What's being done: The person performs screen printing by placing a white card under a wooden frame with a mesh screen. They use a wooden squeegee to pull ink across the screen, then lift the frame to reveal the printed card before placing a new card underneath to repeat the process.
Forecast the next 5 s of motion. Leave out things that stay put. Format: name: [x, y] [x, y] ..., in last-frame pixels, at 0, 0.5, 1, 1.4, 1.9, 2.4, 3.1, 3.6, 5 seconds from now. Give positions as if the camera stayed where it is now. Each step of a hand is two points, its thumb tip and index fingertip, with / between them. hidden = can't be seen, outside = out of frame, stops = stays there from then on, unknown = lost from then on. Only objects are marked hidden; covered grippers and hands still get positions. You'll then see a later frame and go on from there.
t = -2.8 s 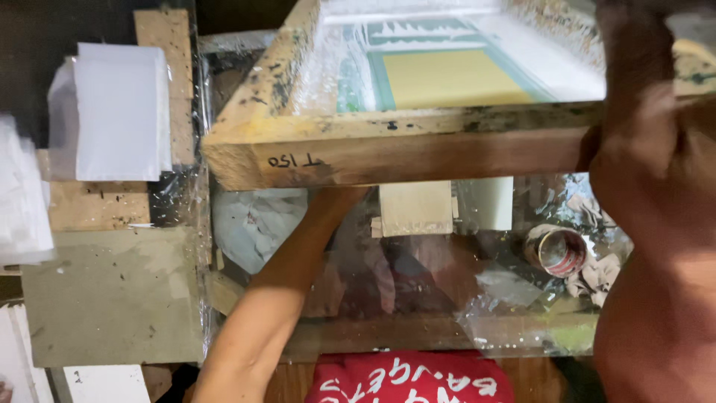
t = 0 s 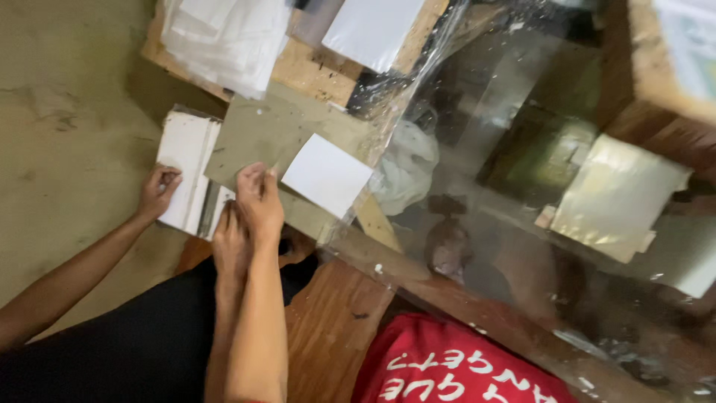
wooden screen printing frame: hidden [678, 159] [638, 171] [647, 166] [646, 165] [642, 165] [647, 171] [637, 168] [703, 152]
wooden squeegee: hidden outside [688, 76] [606, 244] [623, 207] [618, 203] [632, 161] [595, 232] outside
left hand: [273, 178]/[262, 173] [519, 312]/[478, 268] [514, 300]/[486, 288] [516, 292]/[488, 285] [522, 292]/[489, 284] [522, 278]/[509, 263] [524, 277]/[508, 265] [532, 274]/[505, 274] [568, 283]/[559, 263]

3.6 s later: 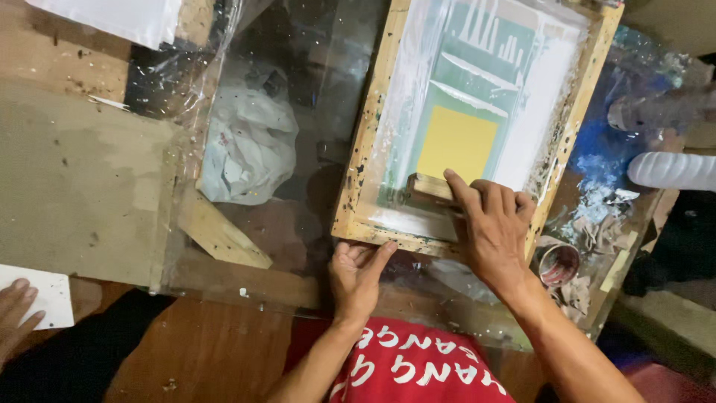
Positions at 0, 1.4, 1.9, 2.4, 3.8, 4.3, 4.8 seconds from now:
wooden screen printing frame: [475, 121] [529, 122] [538, 55] [624, 47] [589, 72] [578, 88] [567, 103]
wooden squeegee: [450, 193] [571, 188] hidden hidden outside [711, 135] [630, 204]
white printed card: hidden hidden hidden hidden hidden [163, 164] [150, 217]
left hand: [402, 248]/[380, 250] [428, 288]/[418, 260] [434, 112]/[426, 113] [366, 73]/[366, 56] [365, 126]/[363, 99] [65, 199]/[37, 191] [365, 275]/[335, 258]
right hand: [457, 222]/[454, 182] [600, 208]/[622, 165] outside outside outside unknown

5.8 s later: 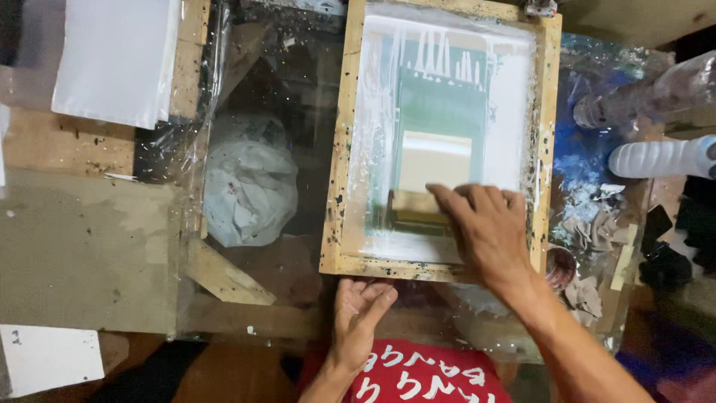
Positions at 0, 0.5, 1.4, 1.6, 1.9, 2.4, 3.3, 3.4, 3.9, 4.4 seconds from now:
wooden screen printing frame: [442, 140] [439, 140] [436, 151] [439, 153] [442, 145] [437, 153] [453, 157] [470, 155] [516, 90] [520, 102]
wooden squeegee: [431, 206] [436, 180] [417, 226] [417, 247] [437, 186] [426, 161] [474, 253] [525, 243] [701, 56] [698, 76]
left hand: [391, 299]/[369, 290] [382, 280]/[372, 272] [386, 268]/[372, 266] [386, 270]/[373, 269] [388, 273]/[375, 274] [387, 272]/[374, 273] [391, 299]/[368, 312] [392, 300]/[363, 316] [386, 159]/[385, 161] [396, 156]/[400, 159]
right hand: [452, 215]/[437, 191] [454, 191]/[446, 175] [437, 238]/[426, 222] [432, 261]/[420, 238] [455, 202]/[445, 182] [444, 178]/[436, 160] [482, 263]/[493, 249] [518, 260]/[552, 238] [683, 135]/[686, 134] [696, 147]/[689, 136]

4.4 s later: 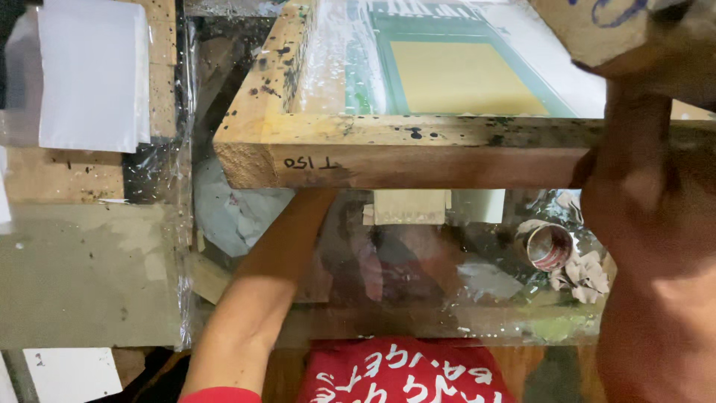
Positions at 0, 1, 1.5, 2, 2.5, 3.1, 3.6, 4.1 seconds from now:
wooden screen printing frame: [459, 84] [459, 103] [441, 117] [429, 126] [420, 133] [414, 135] stops
wooden squeegee: [626, 34] [611, 69] [511, 156] [452, 208] [413, 242] [419, 88] [408, 25] [405, 211]
white printed card: hidden hidden [219, 205] [147, 276] [147, 276] [147, 276] hidden hidden
left hand: [376, 150]/[380, 153] [315, 158]/[304, 153] [139, 231]/[142, 225] [268, 299]/[243, 287] [374, 301]/[358, 274] [374, 289]/[357, 276] [370, 281]/[354, 260] [368, 281]/[355, 264]
right hand: [633, 108]/[628, 97] [626, 90]/[629, 74] unknown

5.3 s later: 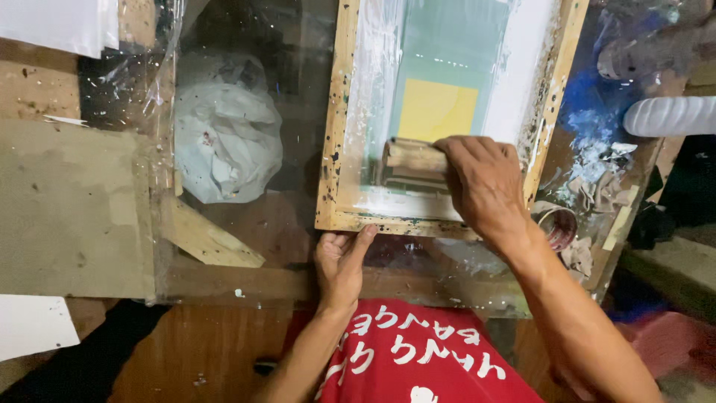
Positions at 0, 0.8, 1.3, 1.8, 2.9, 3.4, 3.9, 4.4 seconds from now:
wooden screen printing frame: [450, 101] [450, 98] [448, 98] [457, 97] [599, 25] [566, 34] [504, 57] [516, 87]
wooden squeegee: [425, 162] [442, 74] [426, 171] [447, 218] outside outside [657, 57] [598, 172]
white printed card: hidden hidden hidden hidden hidden hidden [271, 130] [129, 191]
left hand: [379, 228]/[363, 228] [379, 231]/[366, 233] [381, 225]/[366, 229] [378, 253]/[365, 251] [351, 91]/[367, 97] [345, 102]/[355, 101] [205, 107]/[210, 101] [184, 235]/[146, 220]
right hand: [448, 173]/[440, 154] [459, 95]/[454, 74] [446, 188]/[434, 168] [456, 241]/[457, 211] outside outside [590, 220]/[590, 169] [583, 208]/[599, 166]

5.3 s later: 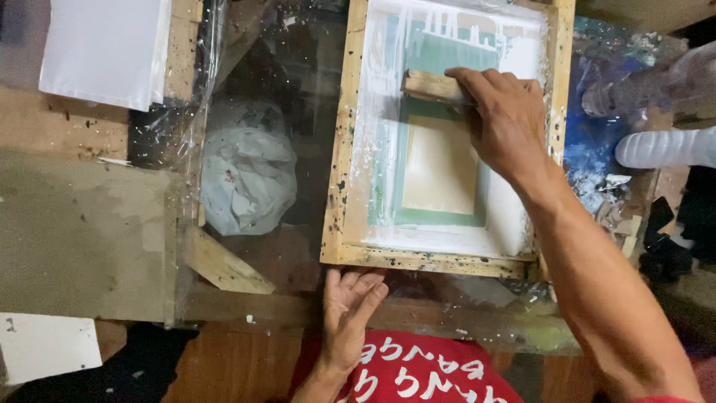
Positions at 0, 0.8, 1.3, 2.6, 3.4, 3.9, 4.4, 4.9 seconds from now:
wooden screen printing frame: [447, 134] [442, 130] [441, 123] [443, 130] [443, 130] [442, 130] [443, 139] [431, 136]
wooden squeegee: [445, 90] [481, 19] [443, 29] [439, 113] [429, 144] [427, 181] [426, 158] [420, 183]
left hand: [383, 293]/[361, 270] [377, 272]/[364, 257] [374, 270]/[360, 252] [381, 269]/[363, 260] [380, 268]/[366, 262] [387, 261]/[369, 259] stops
right hand: [467, 108]/[452, 79] [495, 55]/[499, 26] [459, 59]/[462, 34] [457, 134]/[451, 94] [435, 167]/[436, 129] [438, 207]/[430, 164] [438, 186]/[427, 145] [437, 206]/[422, 164]

